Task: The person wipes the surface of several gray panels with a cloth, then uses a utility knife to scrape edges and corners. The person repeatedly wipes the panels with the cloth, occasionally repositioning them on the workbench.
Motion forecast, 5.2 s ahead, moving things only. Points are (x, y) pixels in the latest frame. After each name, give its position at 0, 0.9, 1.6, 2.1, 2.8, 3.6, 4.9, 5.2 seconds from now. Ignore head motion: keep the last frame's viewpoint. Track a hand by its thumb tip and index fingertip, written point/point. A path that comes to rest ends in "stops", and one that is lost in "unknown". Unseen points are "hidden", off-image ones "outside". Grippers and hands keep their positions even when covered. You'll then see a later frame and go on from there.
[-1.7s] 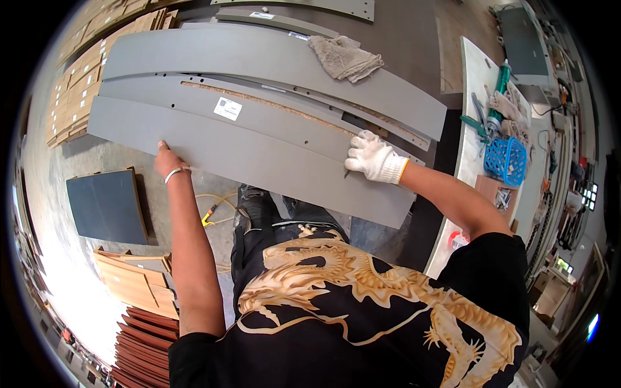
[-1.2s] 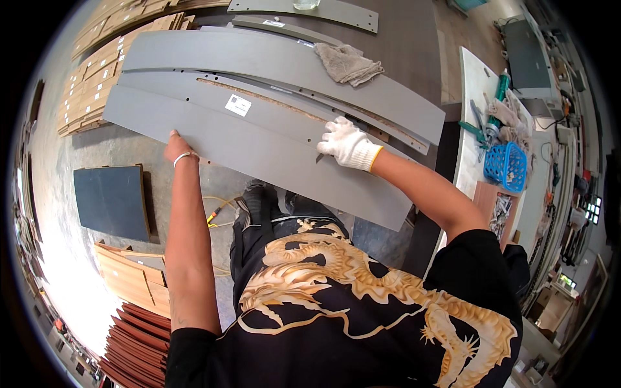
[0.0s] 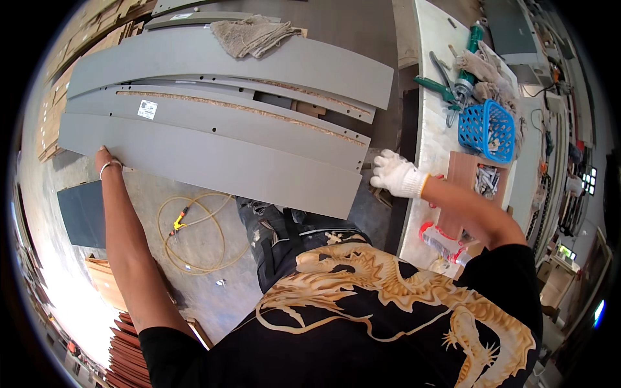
long plain gray panel: (199, 158) (187, 115) (183, 118) hidden hidden hidden hidden hidden
long plain gray panel: (218, 60) (218, 60) (218, 85) (233, 122) (123, 111) stops
small metal knife blade: (367, 167) hidden hidden hidden (377, 177) (278, 147) hidden (172, 136)
left hand: (102, 141)/(110, 139) (139, 127)/(136, 144) (161, 88)/(186, 42) (152, 132)/(173, 86) (150, 137)/(168, 85) (149, 140)/(169, 81) (149, 100)/(165, 78) (119, 102)/(119, 86)
right hand: (384, 181)/(381, 179) (401, 136)/(396, 139) (397, 117)/(391, 117) (386, 177)/(383, 175) (380, 181)/(379, 183) (281, 162)/(284, 159) (181, 144)/(187, 144) (172, 138)/(177, 145)

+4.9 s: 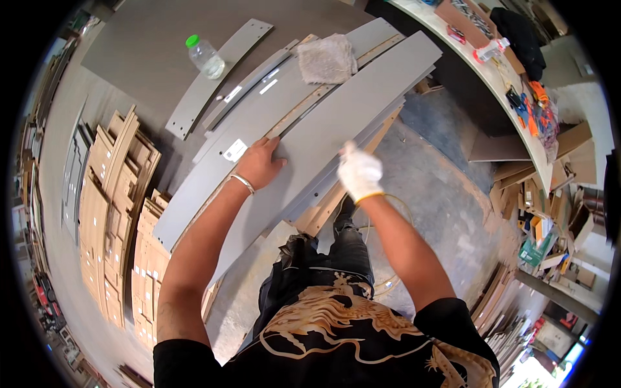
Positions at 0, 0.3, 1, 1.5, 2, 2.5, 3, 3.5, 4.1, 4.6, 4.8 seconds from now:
small metal knife blade: hidden (331, 162) (381, 115) (311, 184) (263, 233) (224, 268) (235, 292) (265, 282) (287, 275) (216, 282) (189, 254)
left hand: (282, 164)/(275, 140) (251, 201)/(233, 196) (259, 195)/(239, 192) (263, 195)/(246, 187) (265, 188)/(253, 177) (267, 185)/(253, 172) (266, 182)/(251, 167) (241, 228)/(238, 205) (256, 307)/(253, 292) (206, 279)/(213, 281) (191, 260)/(191, 258)
right hand: (346, 155)/(347, 153) (333, 162)/(340, 162) (381, 121)/(385, 122) (315, 190)/(322, 189) (267, 242)/(272, 239) (235, 280)/(236, 276) (240, 299)/(244, 294) (268, 287)/(273, 284) (285, 281)/(287, 271) (244, 286)/(244, 288) (268, 254)/(263, 249)

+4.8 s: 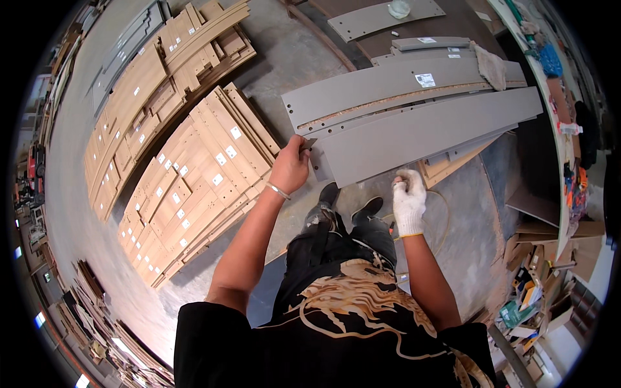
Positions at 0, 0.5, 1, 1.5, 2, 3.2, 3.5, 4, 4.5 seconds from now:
small metal knife blade: (309, 144) (312, 154) (311, 128) (313, 130) (311, 129) (327, 166) (321, 152) (335, 182) (348, 219)
left hand: (307, 151)/(305, 150) (309, 159)/(309, 159) (307, 129)/(298, 134) (309, 130)/(300, 135) (308, 130)/(300, 135) (322, 165)/(314, 167) (318, 154)/(310, 159) (330, 181)/(322, 184) (346, 219)/(340, 220)
right hand: (397, 182)/(396, 175) (429, 125)/(436, 106) (424, 123)/(428, 97) stops

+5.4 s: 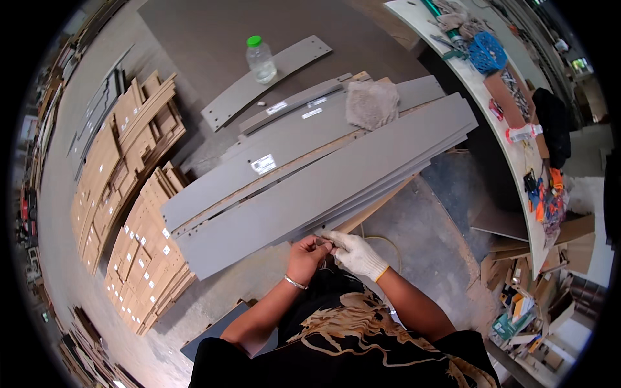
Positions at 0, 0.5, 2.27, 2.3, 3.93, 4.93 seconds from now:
small metal knife blade: (321, 236) (446, 208) (461, 147) (467, 158) (406, 125) (193, 224)
left hand: (327, 243)/(328, 246) (395, 160)/(398, 136) (405, 143)/(397, 123) (404, 143)/(396, 123) (363, 166)/(345, 151) (293, 198)/(265, 209)
right hand: (333, 253)/(323, 238) (450, 209)/(441, 209) (468, 158)/(468, 157) (469, 155)/(470, 154) (409, 123)/(410, 125) (190, 214)/(191, 214)

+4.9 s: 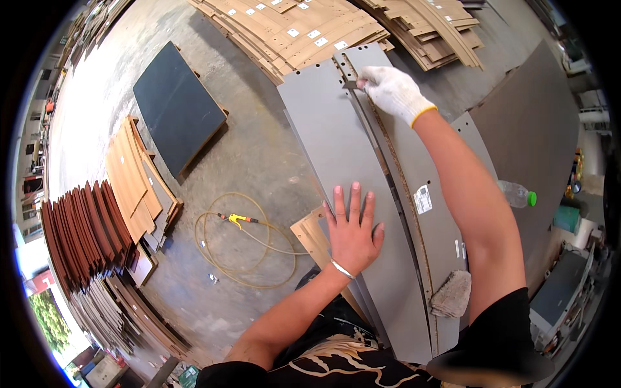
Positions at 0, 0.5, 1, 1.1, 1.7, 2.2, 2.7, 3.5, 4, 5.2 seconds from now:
long plain gray panel: (357, 199) (357, 199) (357, 199) (357, 199) (357, 199) (357, 199) (357, 199) (357, 199) (357, 199) (353, 216)
beige cloth: (451, 294) (451, 294) (451, 294) (451, 294) (451, 294) (451, 294) (451, 294) (451, 294) (456, 289) (410, 365)
small metal knife blade: (350, 85) (321, 69) (364, 160) (375, 189) (408, 298) (417, 333) (421, 355) (449, 338) (451, 316) (475, 279)
left hand: (377, 225)/(370, 192) (377, 226)/(371, 195) (360, 217)/(355, 188) (358, 212)/(355, 184) (345, 179)/(340, 154) (335, 160)/(330, 136) (319, 136)/(315, 112) (356, 187)/(367, 164) (425, 298)/(451, 281) (359, 291)/(407, 295)
right hand: (366, 85)/(364, 85) (333, 62)/(332, 64) (381, 162)/(380, 160) (393, 193)/(395, 191) (422, 306)/(421, 304) (429, 338)/(428, 336) (431, 358)/(431, 356) (450, 347)/(452, 344) (447, 324)/(453, 316) (406, 367)/(411, 363)

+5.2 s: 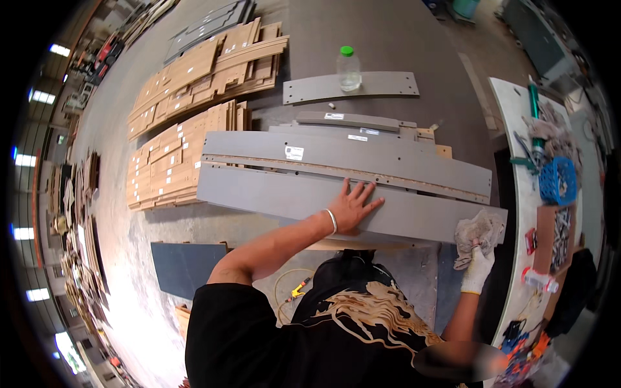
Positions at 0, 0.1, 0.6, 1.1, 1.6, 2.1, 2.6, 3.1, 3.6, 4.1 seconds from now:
long plain gray panel: (335, 202) (341, 197) (371, 151) (364, 161) (382, 166) stops
beige cloth: (476, 235) (475, 262) (425, 326) (418, 293) (448, 261) (501, 229) (508, 239) (491, 209) (464, 210) (485, 213)
clear bottle with green cap: (348, 70) (348, 70) (348, 70) (348, 70) (348, 70) (348, 70) (348, 70) (393, 85) (468, 161) (484, 197)
left hand: (355, 233)/(384, 197) (357, 225)/(386, 191) (358, 172)/(383, 147) (372, 175)/(385, 156) (373, 177)/(384, 158) (377, 181)/(383, 158) (346, 99)/(333, 77) (388, 101)/(387, 82) (447, 149)/(456, 149) (464, 179)/(469, 179)
right hand: (476, 240)/(483, 233) (472, 266)/(478, 259) (421, 324)/(430, 320) (427, 308)/(431, 294) (457, 271)/(459, 262) (491, 241)/(501, 238) (520, 257)/(515, 246) (500, 227)/(495, 214) (478, 217)/(467, 202) (497, 221)/(483, 201)

